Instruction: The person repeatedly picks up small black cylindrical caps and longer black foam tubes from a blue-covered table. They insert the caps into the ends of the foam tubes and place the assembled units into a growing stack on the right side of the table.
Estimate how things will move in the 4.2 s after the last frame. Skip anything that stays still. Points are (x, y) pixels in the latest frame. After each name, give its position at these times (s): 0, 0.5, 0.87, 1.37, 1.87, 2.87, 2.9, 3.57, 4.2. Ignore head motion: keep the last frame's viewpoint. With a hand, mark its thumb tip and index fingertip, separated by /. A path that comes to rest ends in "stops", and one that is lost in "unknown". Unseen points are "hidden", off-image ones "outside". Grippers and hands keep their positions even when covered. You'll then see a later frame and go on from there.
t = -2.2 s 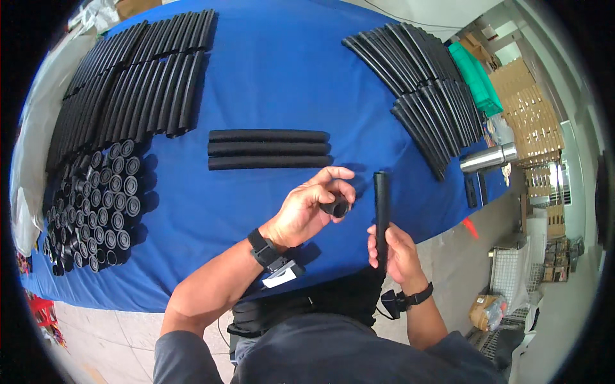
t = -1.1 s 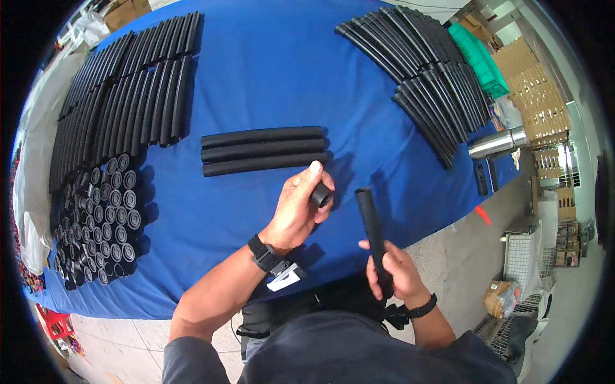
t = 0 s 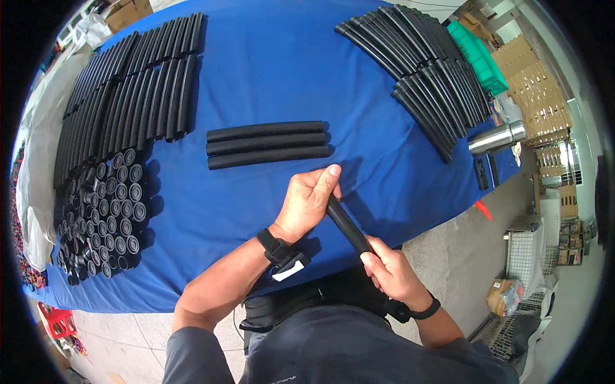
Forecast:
black foam tube: (354, 236) (361, 227) (370, 232) (367, 232) (372, 232) (366, 222) (366, 222) (365, 213) (367, 213)
small black end cap: (329, 196) (327, 188) (335, 191) (334, 192) (340, 193) (336, 184) (336, 185) (327, 173) (324, 172)
left hand: (335, 166)/(337, 198) (305, 144)/(345, 183) (347, 208)/(349, 187) (348, 205)/(347, 191) (358, 209)/(356, 193) (359, 189)/(348, 195) (359, 189)/(348, 195) (352, 176)/(340, 181) (348, 173)/(338, 177)
right hand: (365, 256)/(359, 240) (372, 253)/(372, 237) (376, 250)/(375, 241) (375, 253)/(374, 243) (382, 252)/(380, 242) (378, 250)/(383, 239) (378, 251)/(384, 242) (384, 247)/(390, 236) (390, 248)/(394, 239)

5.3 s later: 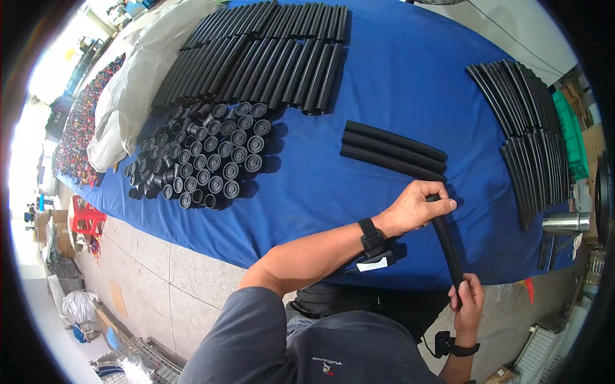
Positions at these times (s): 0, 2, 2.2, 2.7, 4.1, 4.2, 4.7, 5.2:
right hand: (463, 281)/(459, 278) (460, 286)/(452, 286) (449, 286)/(460, 278) (456, 291)/(451, 284) (460, 287)/(457, 282) (455, 284)/(459, 276) (458, 288)/(461, 278) (464, 281)/(463, 278)

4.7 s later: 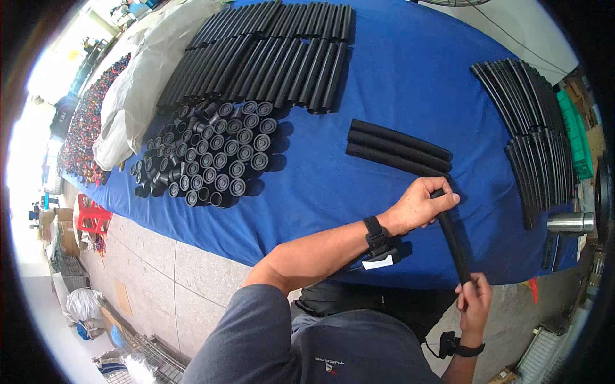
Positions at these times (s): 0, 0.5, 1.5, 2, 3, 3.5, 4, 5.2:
black foam tube: (455, 248) (458, 248) (454, 248) (460, 247) (530, 85) (533, 89) (538, 90) hidden
small black end cap: (438, 194) (441, 196) (439, 194) (447, 194) (522, 63) (524, 65) (527, 62) hidden
black foam tube: (400, 163) (400, 163) (400, 163) (400, 163) (400, 163) (400, 163) (400, 163) (383, 198)
left hand: (458, 197)/(447, 206) (461, 208)/(454, 204) (458, 198)/(449, 203) (447, 201)/(440, 204) (449, 232)/(448, 221) (450, 234)/(449, 222) (451, 224)/(445, 224) (362, 205)/(384, 187)
right hand: (462, 287)/(465, 277) (468, 280)/(467, 278) (464, 284)/(464, 277) (447, 285)/(455, 271) (525, 108)/(531, 108) (532, 116)/(536, 108) (524, 115)/(520, 113) (485, 174)/(473, 169)

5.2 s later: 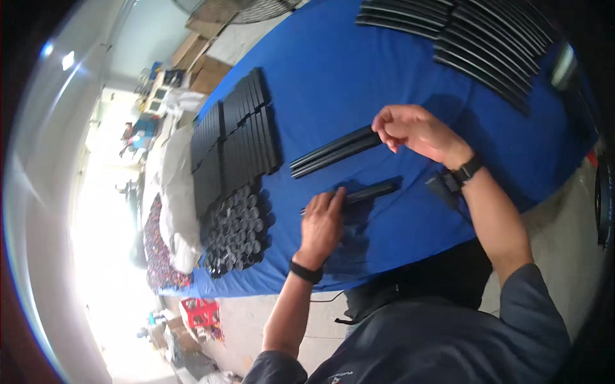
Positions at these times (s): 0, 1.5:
black foam tube: (350, 199) (358, 138)
left hand: (333, 216)/(340, 193) (265, 228)/(261, 224)
right hand: (386, 126)/(377, 130) (369, 149)/(358, 153)

